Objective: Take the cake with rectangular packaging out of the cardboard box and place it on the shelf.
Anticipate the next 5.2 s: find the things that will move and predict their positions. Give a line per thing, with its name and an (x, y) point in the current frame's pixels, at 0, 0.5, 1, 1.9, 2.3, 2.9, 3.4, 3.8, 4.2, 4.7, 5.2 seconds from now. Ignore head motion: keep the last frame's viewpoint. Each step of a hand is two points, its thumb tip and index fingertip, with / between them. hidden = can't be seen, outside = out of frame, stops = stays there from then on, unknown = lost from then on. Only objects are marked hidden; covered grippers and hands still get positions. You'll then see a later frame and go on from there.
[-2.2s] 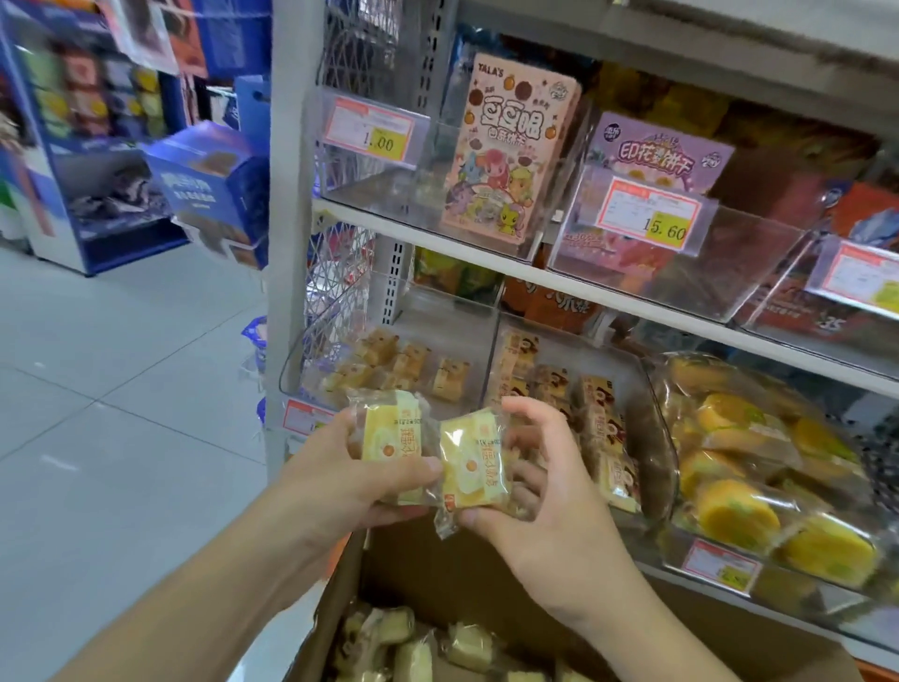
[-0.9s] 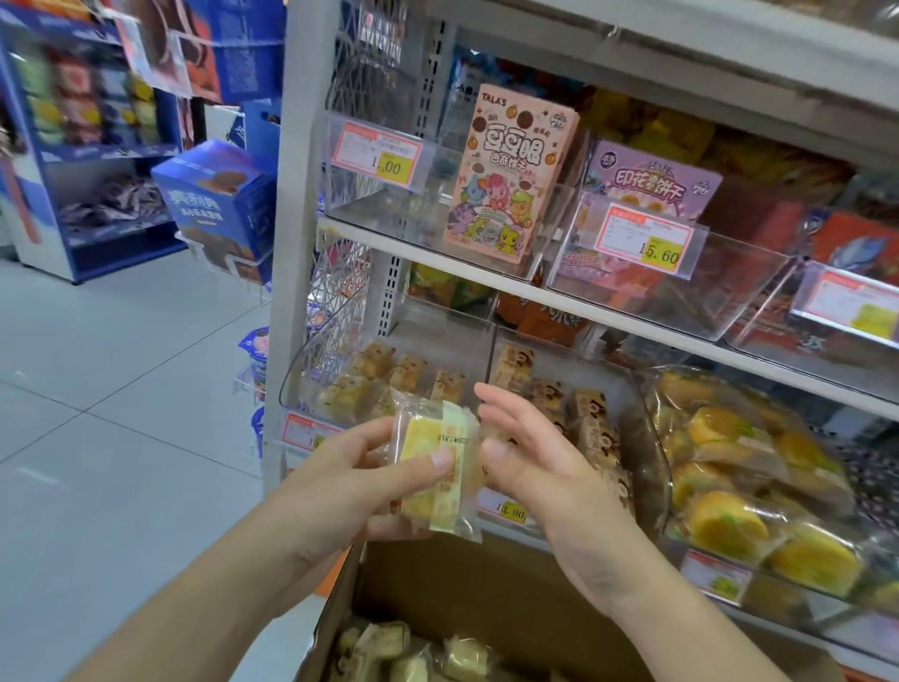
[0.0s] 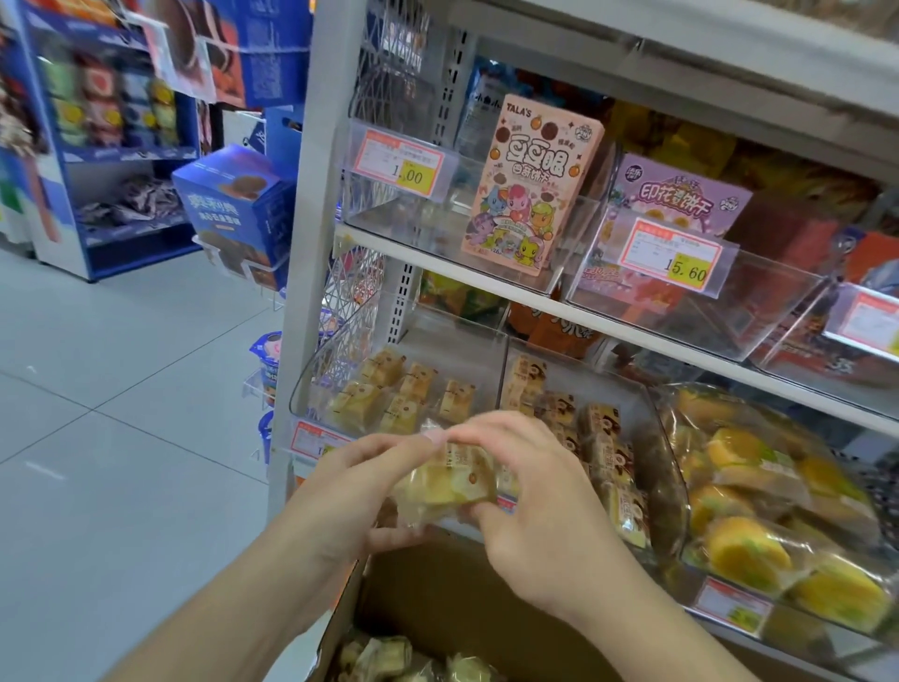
yellow cake in clear wrapper: (449, 475) (429, 412) (435, 419) hidden hidden (455, 429) stops
yellow cake in clear wrapper: hidden (391, 454) (350, 415) (413, 408) (440, 413) (445, 458) stops
left hand: (443, 443)/(441, 453) (404, 405)/(394, 411) (357, 393)/(351, 394) (417, 414)/(404, 379) (442, 416)/(436, 381) (445, 454)/(437, 435) (445, 461)/(448, 431) (450, 457)/(454, 445) (447, 449)/(452, 446) (445, 458)/(457, 426) (446, 459)/(457, 422)
right hand: (461, 503)/(435, 436) (416, 454)/(432, 368) (429, 444)/(436, 394) (431, 414)/(425, 383) (479, 399)/(467, 369) (479, 406)/(468, 381) (479, 406)/(467, 381) (478, 407)/(466, 382) (478, 406)/(464, 385) stops

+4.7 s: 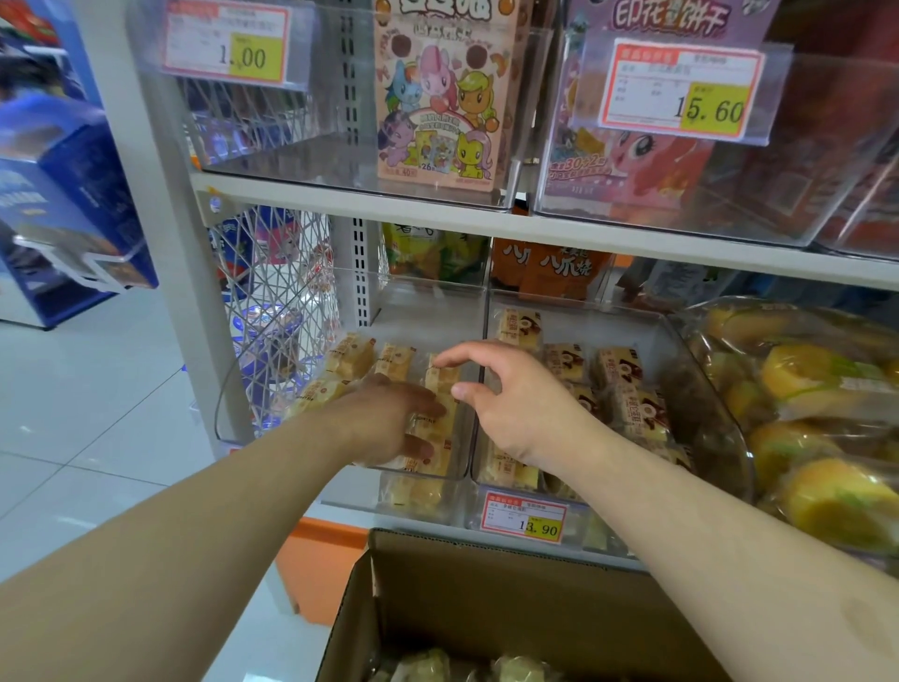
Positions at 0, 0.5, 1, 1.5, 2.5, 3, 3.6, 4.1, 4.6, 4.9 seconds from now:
left hand: (434, 452)/(444, 409) (435, 454)/(444, 404) (447, 428)/(448, 392) outside outside outside (732, 656)/(695, 622) outside/(679, 589) outside/(663, 605) outside/(613, 597)
right hand: (455, 382)/(433, 363) (457, 381)/(433, 367) (464, 394)/(452, 349) outside outside outside outside outside outside outside

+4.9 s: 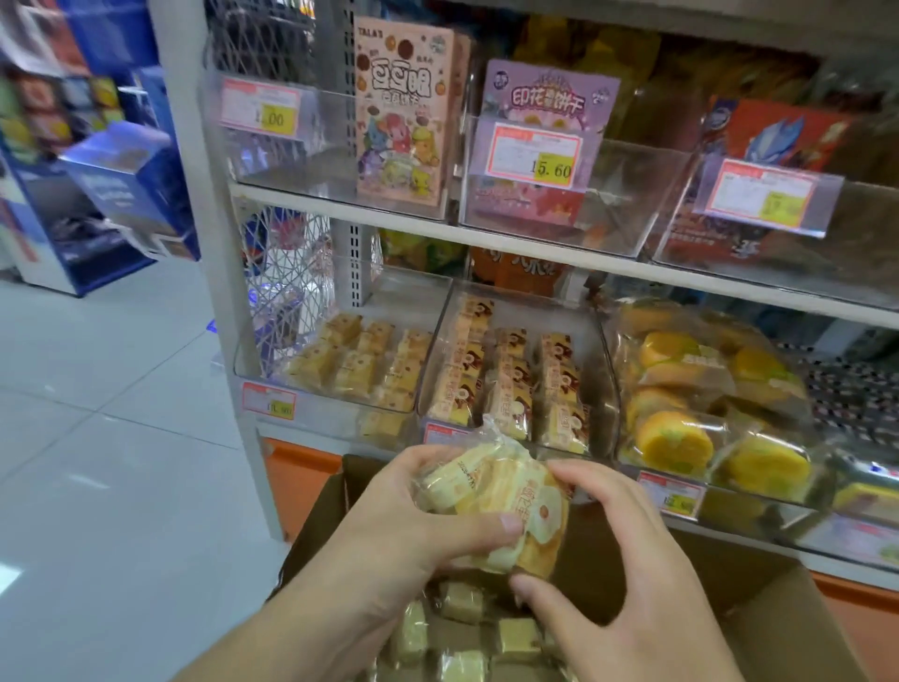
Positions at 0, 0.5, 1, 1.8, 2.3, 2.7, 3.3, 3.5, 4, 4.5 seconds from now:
yellow cake in clear wrapper: (458, 475) (214, 366) (209, 363) (215, 369) (213, 372) (207, 369) (272, 320) (274, 345) (272, 365) (279, 366)
yellow cake in clear wrapper: (521, 515) (355, 342) (342, 376) (349, 385) (349, 384) (352, 384) (308, 375) stops
left hand: (524, 551)/(476, 462) (245, 370)/(238, 366) (244, 363)/(237, 354) (254, 371)/(245, 361) (255, 372)/(242, 362) (254, 371)/(242, 360) (253, 372)/(235, 332) (270, 408)/(248, 343) (263, 412)/(245, 344) (264, 413)/(246, 342)
right hand: (502, 602)/(533, 477) (345, 379)/(362, 309) (335, 403)/(343, 367) (348, 385)/(347, 374) (351, 385)/(352, 381) (346, 382)/(355, 372) (314, 323)/(327, 300) (302, 354)/(311, 331) (297, 374)/(297, 365) (302, 369)/(300, 360)

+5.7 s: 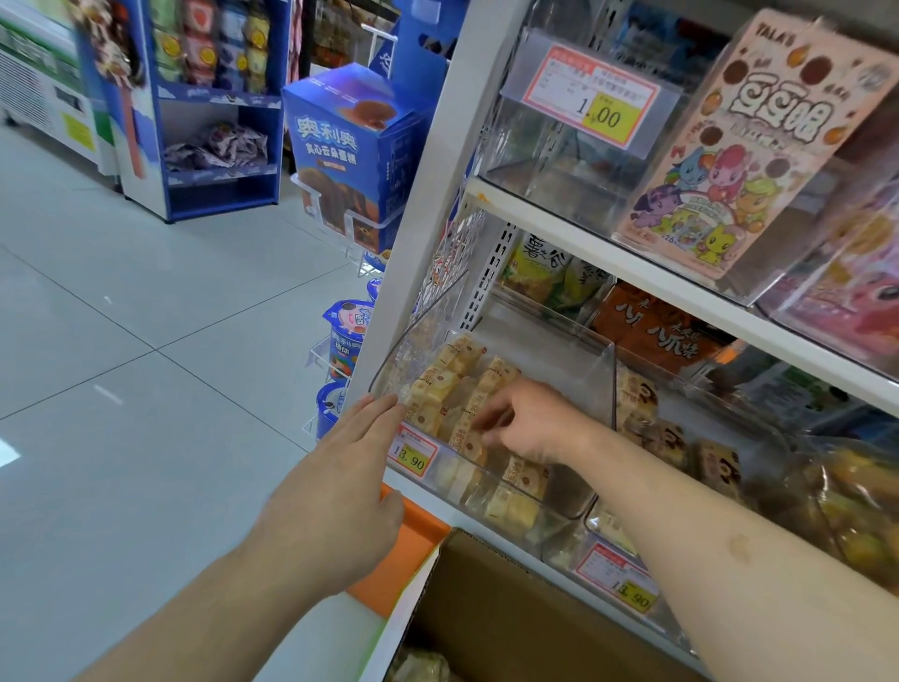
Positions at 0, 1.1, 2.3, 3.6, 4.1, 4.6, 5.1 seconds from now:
left hand: (403, 471)/(406, 376) (402, 473)/(405, 376) (526, 474)/(535, 466) (596, 654)/(590, 544) outside outside outside
right hand: (482, 438)/(470, 421) (467, 440)/(477, 387) (600, 413)/(604, 383) (702, 661)/(699, 560) outside outside outside

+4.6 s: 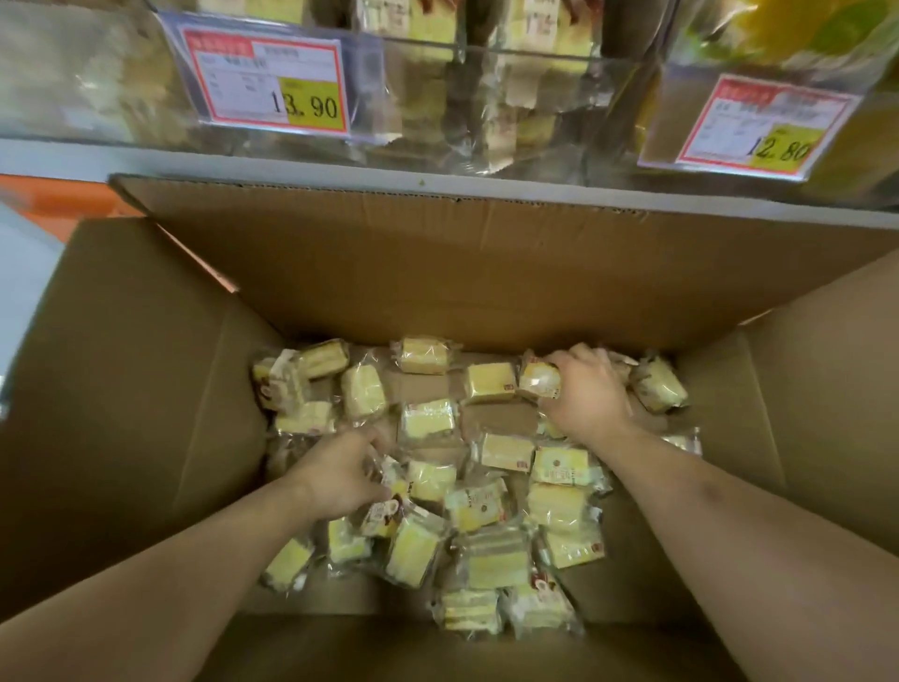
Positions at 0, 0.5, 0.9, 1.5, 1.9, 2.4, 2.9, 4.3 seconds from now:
wrapped cake with brown coconut print: (384, 501) (372, 386) (114, 367) (184, 80) outside (372, 193) (480, 129) outside
yellow cake in clear wrapper: (539, 377) (487, 333) (448, 314) (487, 159) (445, 172) (411, 249) (381, 318) (228, 67)
left hand: (390, 496)/(388, 459) (371, 370)/(366, 366) unknown
right hand: (542, 401)/(552, 361) (472, 359)/(507, 320) (310, 637)/(513, 229) (484, 296)/(567, 38) (355, 284)/(471, 26) unknown

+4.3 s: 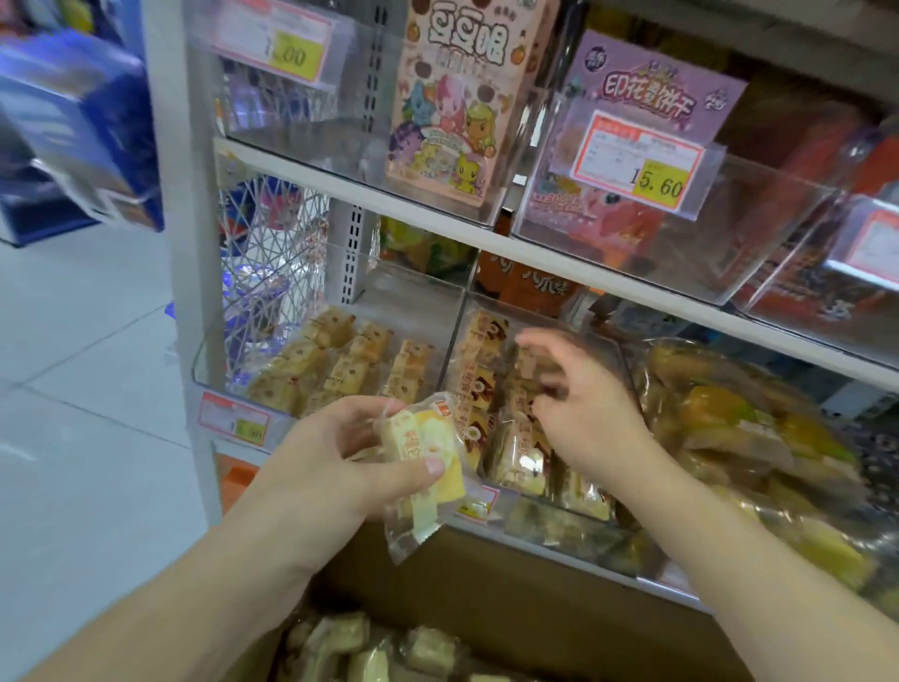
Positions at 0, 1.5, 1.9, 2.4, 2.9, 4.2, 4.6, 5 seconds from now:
yellow cake in clear wrapper: (423, 461) (325, 310) stops
wrapped cake with brown coconut print: hidden hidden hidden hidden hidden outside outside (610, 678)
left hand: (442, 480)/(415, 412) (141, 426)/(247, 375) (194, 423)/(248, 362) (241, 433)/(249, 368) (406, 643)/(415, 560) outside outside outside/(605, 567)
right hand: (540, 399)/(510, 331) (289, 351)/(287, 339) (267, 391)/(276, 379) (280, 380)/(284, 358) (494, 670)/(478, 621) outside outside outside/(664, 681)

